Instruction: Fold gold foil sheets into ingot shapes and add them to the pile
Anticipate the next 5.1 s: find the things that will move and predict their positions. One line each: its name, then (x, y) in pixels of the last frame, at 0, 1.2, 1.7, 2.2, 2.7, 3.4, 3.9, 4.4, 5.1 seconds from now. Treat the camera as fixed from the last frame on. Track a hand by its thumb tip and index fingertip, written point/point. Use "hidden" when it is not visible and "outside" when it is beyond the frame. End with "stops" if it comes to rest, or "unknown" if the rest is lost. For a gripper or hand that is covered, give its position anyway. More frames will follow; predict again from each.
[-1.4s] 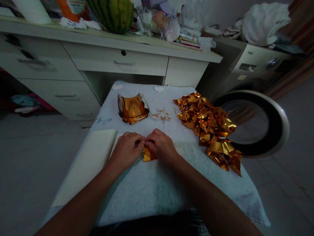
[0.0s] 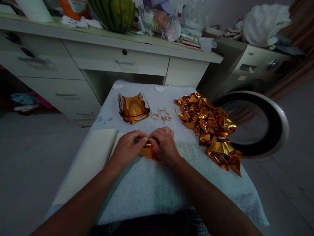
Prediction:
gold foil sheet with white backing: (149, 151) (150, 149) (158, 143) (160, 141) (161, 141) (160, 142) (156, 146) (158, 149) (155, 149)
thin strip of gold foil: hidden hidden (142, 138) (139, 137) (152, 121) hidden hidden hidden hidden
left hand: (147, 138)/(148, 141) (142, 137)/(141, 143) (137, 137)/(135, 143) (137, 134)/(135, 139) (152, 122)/(151, 124) (155, 132)/(153, 136) (144, 150)/(143, 140) (147, 156)/(155, 149) (150, 161)/(152, 161)
right hand: (149, 139)/(149, 141) (151, 139)/(150, 141) (160, 131)/(159, 133) (163, 129)/(161, 131) (163, 130)/(164, 130) (162, 132)/(163, 128) (162, 137)/(163, 132) (163, 140)/(160, 134) (163, 159)/(160, 159)

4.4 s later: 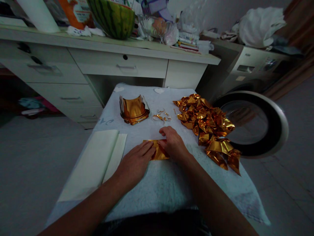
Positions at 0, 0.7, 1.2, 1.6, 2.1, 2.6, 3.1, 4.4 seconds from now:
left hand: (147, 156)/(155, 149) (150, 160)/(152, 161) (151, 158)/(152, 161) (146, 159)/(147, 162) (147, 157)/(149, 158) (145, 153)/(145, 156) (145, 152)/(143, 155) (144, 153)/(148, 154)
right hand: (163, 140)/(159, 135) (162, 159)/(159, 159) (157, 158)/(155, 158) (159, 156)/(158, 158) (165, 154)/(164, 155) (166, 151)/(166, 153) (166, 151)/(167, 153) (163, 151)/(161, 154)

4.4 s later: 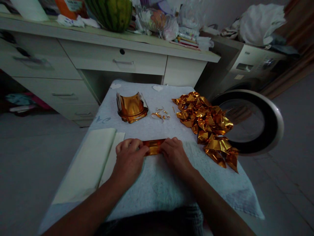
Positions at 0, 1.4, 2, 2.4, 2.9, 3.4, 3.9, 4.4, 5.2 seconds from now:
gold foil sheet with white backing: (154, 147) (154, 147) (154, 147) (154, 146) (156, 146) (154, 149) (157, 148) (153, 155) (154, 152)
left hand: (142, 152)/(147, 153) (135, 166)/(147, 156) (137, 163)/(147, 157) (145, 159)/(148, 160) (148, 154)/(150, 152) (146, 152)/(146, 140) (147, 151)/(147, 151) (147, 144)/(143, 139) (160, 154)/(158, 154)
right hand: (162, 149)/(160, 153) (158, 180)/(161, 152) (166, 169)/(167, 151) (163, 153)/(163, 153) (165, 151)/(163, 143) (164, 152)/(164, 147) (166, 151)/(165, 152) (166, 146)/(169, 149) (161, 150)/(158, 149)

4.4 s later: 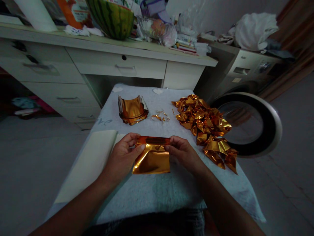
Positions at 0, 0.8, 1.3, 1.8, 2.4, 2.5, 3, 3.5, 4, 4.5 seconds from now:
gold foil sheet with white backing: (153, 155) (153, 153) (156, 146) (156, 151) (156, 156) (156, 157) (159, 153) stops
left hand: (147, 144)/(143, 140) (159, 155)/(158, 155) (152, 148)/(152, 154) (153, 147)/(154, 142) (145, 154)/(146, 148) (145, 155)/(148, 153) (146, 160)/(156, 156) (147, 161)/(158, 156) (147, 161)/(161, 154) (150, 160)/(161, 156)
right hand: (165, 147)/(169, 150) (160, 150)/(157, 149) (173, 144)/(175, 140) (171, 143)/(175, 147) (166, 149)/(168, 145) (166, 149)/(167, 145) (167, 149)/(167, 143) (167, 149)/(164, 138) (175, 163)/(166, 157) (168, 164)/(163, 163)

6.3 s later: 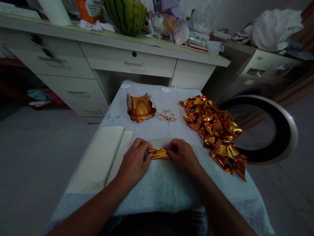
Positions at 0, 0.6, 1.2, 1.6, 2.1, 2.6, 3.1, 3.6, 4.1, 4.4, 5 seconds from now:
left hand: (150, 153)/(152, 153) (150, 153)/(152, 152) (150, 154)/(152, 152) (150, 154)/(152, 152) (151, 155)/(153, 153) (149, 168)/(155, 157) (149, 172)/(153, 159) (148, 171)/(155, 159) (145, 170)/(154, 161) stops
right hand: (169, 151)/(170, 152) (170, 149)/(168, 141) (170, 150)/(168, 139) (166, 150)/(165, 151) (156, 171)/(157, 152) (152, 178)/(156, 153) (151, 180)/(156, 151) (150, 187)/(155, 152) (155, 195)/(159, 157) (164, 197)/(166, 158) (165, 185)/(166, 154)

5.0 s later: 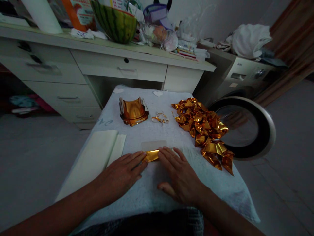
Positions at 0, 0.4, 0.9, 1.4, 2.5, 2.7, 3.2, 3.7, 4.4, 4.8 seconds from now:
left hand: (140, 171)/(148, 163) (137, 172)/(147, 163) (134, 168)/(144, 163) (149, 161)/(151, 157) (146, 161)/(153, 160) (148, 162)/(154, 162) (147, 162)/(154, 166) (154, 163)/(154, 168) (152, 161)/(153, 167) (151, 161)/(152, 166)
right hand: (158, 185)/(159, 155) (147, 187)/(149, 156) (162, 178)/(164, 151) (166, 159)/(160, 153) (157, 168)/(154, 166) (158, 168)/(157, 167) (162, 166)/(160, 165) (160, 163)/(160, 164) (164, 164)/(161, 162) (161, 161)/(161, 162)

